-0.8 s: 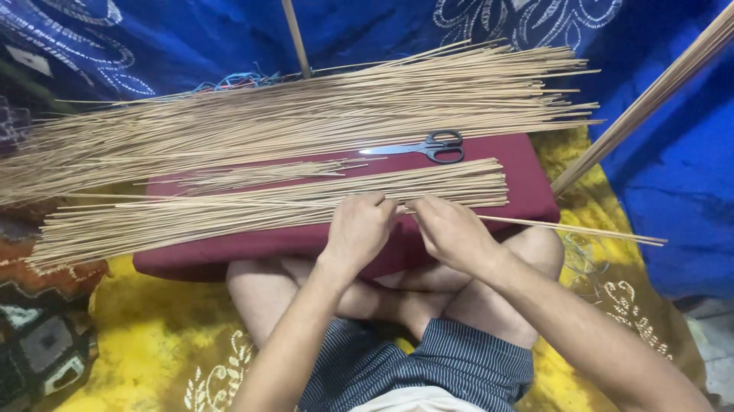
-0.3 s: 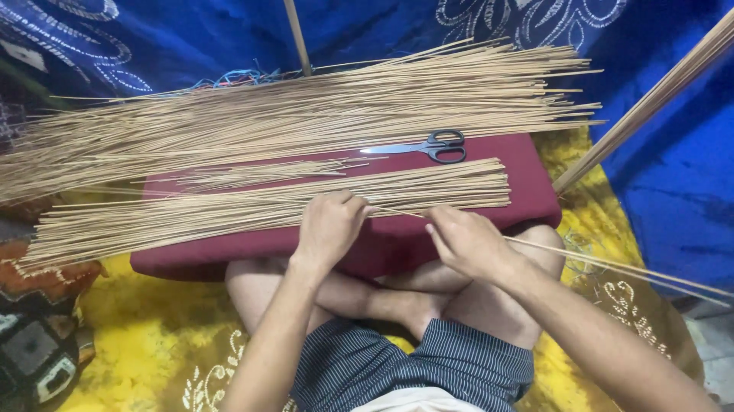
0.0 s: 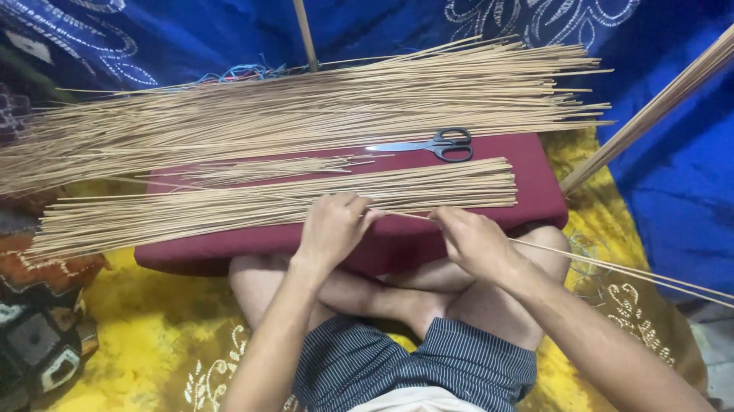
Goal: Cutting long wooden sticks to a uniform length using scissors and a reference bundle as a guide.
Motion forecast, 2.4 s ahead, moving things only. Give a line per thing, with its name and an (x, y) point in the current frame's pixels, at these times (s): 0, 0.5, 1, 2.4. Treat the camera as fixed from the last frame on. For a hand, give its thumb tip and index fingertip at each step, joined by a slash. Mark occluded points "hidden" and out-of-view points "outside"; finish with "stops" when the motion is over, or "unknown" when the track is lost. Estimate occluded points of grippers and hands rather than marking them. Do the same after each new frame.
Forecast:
pair of long thin wooden sticks: (487, 233) (441, 227) (430, 224) (389, 224)
left hand: (374, 213)/(368, 205) (381, 216)/(381, 208) (357, 206)/(360, 198) (332, 186)/(342, 174)
right hand: (446, 229)/(434, 221) (422, 226)/(406, 214) (418, 229)/(408, 221) (452, 159)/(449, 150)

